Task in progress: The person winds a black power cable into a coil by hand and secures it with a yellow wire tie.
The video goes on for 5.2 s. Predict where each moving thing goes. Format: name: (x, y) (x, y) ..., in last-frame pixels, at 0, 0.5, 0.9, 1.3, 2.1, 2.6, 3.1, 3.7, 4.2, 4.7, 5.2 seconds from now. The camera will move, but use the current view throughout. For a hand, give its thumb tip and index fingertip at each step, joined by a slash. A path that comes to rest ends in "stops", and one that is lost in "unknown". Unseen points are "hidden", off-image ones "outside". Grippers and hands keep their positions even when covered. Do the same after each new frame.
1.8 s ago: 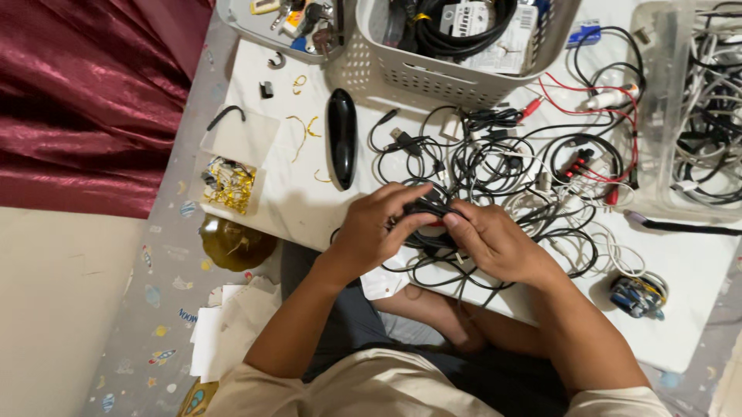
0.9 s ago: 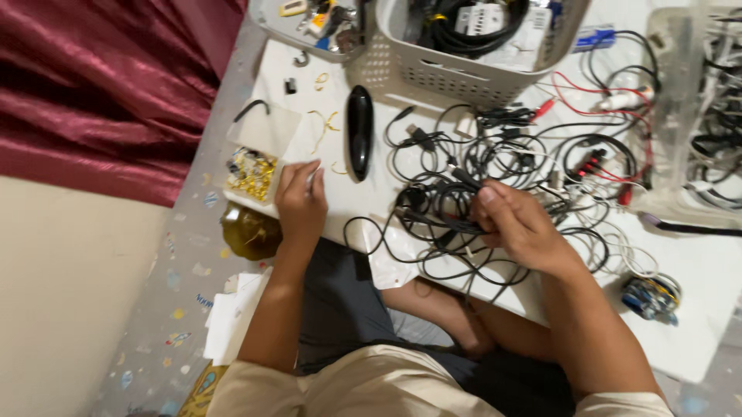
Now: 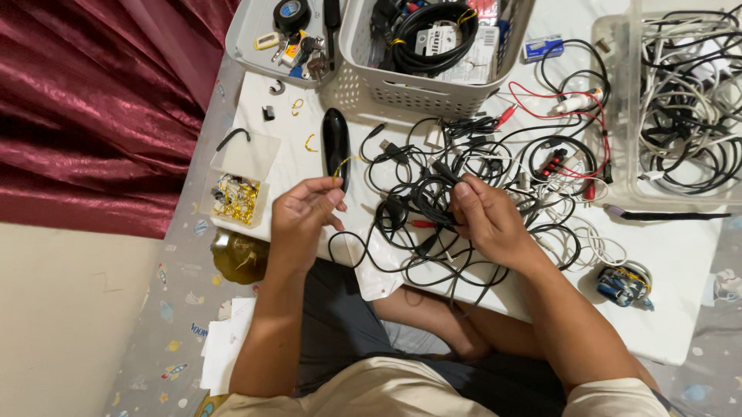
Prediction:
coiled black cable: (442, 197) (440, 192) (440, 192) (436, 196) (434, 200) (435, 199) (433, 200) (433, 220) (422, 230) (422, 225) (423, 219)
yellow wire tie: (341, 167) (404, 194) (436, 206) (434, 205) hidden hidden (439, 232) (436, 221) (434, 211) (436, 205) (439, 196)
left hand: (340, 195)/(342, 183) (395, 213)/(406, 213) (423, 220)/(430, 227) (429, 208)/(435, 220) (435, 203)/(439, 218) (439, 204)/(441, 219) (433, 218)/(436, 212) (414, 217)/(437, 208) (418, 202)/(424, 190) (422, 198)/(423, 199) (408, 209)/(423, 199)
right hand: (460, 188)/(460, 211) (457, 190)/(461, 204) (457, 189)/(459, 201) (449, 197)/(456, 202) (445, 201)/(451, 197) (447, 197)/(455, 178) (447, 194)/(456, 186) (440, 204)/(445, 192) (431, 225)/(432, 210) (433, 216)/(444, 202) (438, 205)/(437, 193)

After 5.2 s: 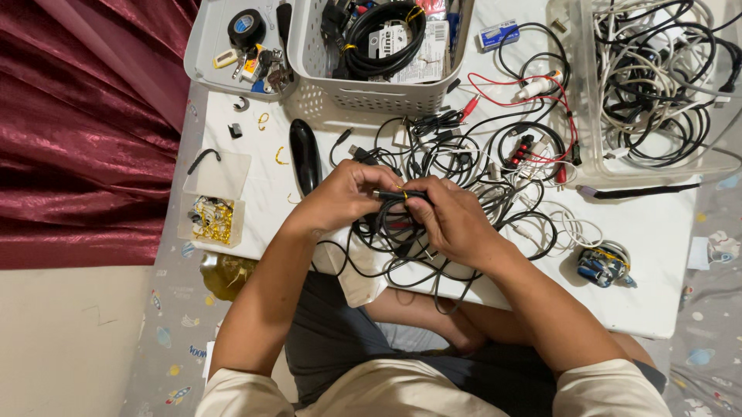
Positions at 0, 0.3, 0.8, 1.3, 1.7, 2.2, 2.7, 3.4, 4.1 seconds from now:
coiled black cable: (398, 218) (398, 214) (396, 214) (398, 210) (410, 207) (412, 215) (405, 231) (413, 233) (431, 268)
left hand: (383, 209)/(397, 197) (389, 206)/(394, 203) (394, 204)/(397, 201) (374, 187)/(375, 183) (402, 204)/(397, 201) (385, 207)/(400, 192) (384, 207)/(390, 202) (397, 205)/(390, 195) (403, 264)/(415, 253)
right hand: (409, 202)/(407, 190) (410, 196)/(407, 187) (408, 195)/(402, 183) (410, 191)/(405, 179) (411, 191)/(408, 176) (410, 200)/(405, 186) (399, 219)/(394, 203) (408, 214)/(399, 204) (412, 258)/(418, 260)

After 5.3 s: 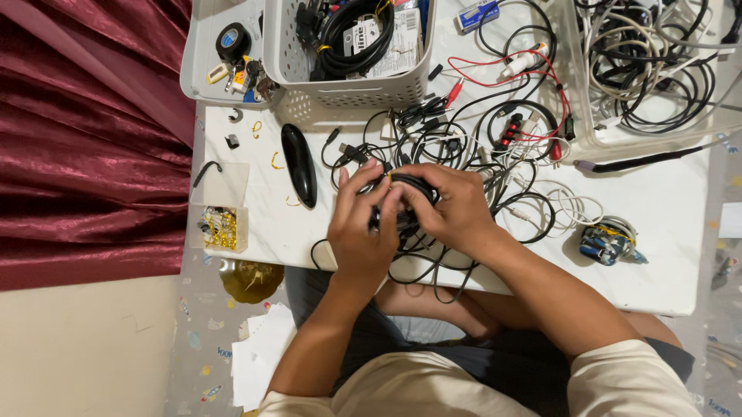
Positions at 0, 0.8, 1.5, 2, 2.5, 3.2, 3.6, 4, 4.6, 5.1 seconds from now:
coiled black cable: (406, 204) (399, 214) (385, 210) (384, 212) (383, 208) (383, 219) (376, 229) (355, 241) (345, 238) (351, 239)
yellow wire tie: (388, 175) (384, 199) hidden hidden (380, 225) (380, 236) (380, 242) (357, 256) (352, 248) (358, 250)
left hand: (395, 191)/(390, 180) (385, 205)/(383, 188) (371, 196)/(373, 182) (373, 200)/(380, 202) (357, 192)/(367, 205) (375, 198)/(374, 203) (370, 216)/(367, 213) (345, 233)/(342, 228) (288, 265)/(279, 245) (237, 245)/(224, 242)
right hand: (404, 185)/(401, 168) (399, 200)/(412, 183) (394, 199)/(393, 159) (391, 206)/(393, 184) (391, 206)/(372, 181) (393, 205)/(382, 187) (382, 212)/(367, 202) (369, 225)/(352, 218) (354, 214)/(341, 212) (361, 217)/(350, 211)

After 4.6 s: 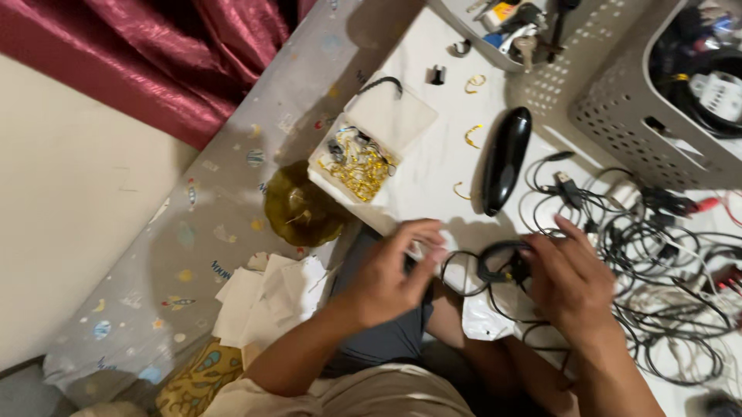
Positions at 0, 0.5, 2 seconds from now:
coiled black cable: (506, 262) (502, 263) (527, 234)
yellow wire tie: (509, 278) (506, 280) (528, 255)
left hand: (434, 254)/(432, 223) (332, 166)/(321, 154) (481, 237)/(485, 230)
right hand: (532, 245)/(528, 238) (528, 248)/(529, 239) (553, 232)/(565, 220)

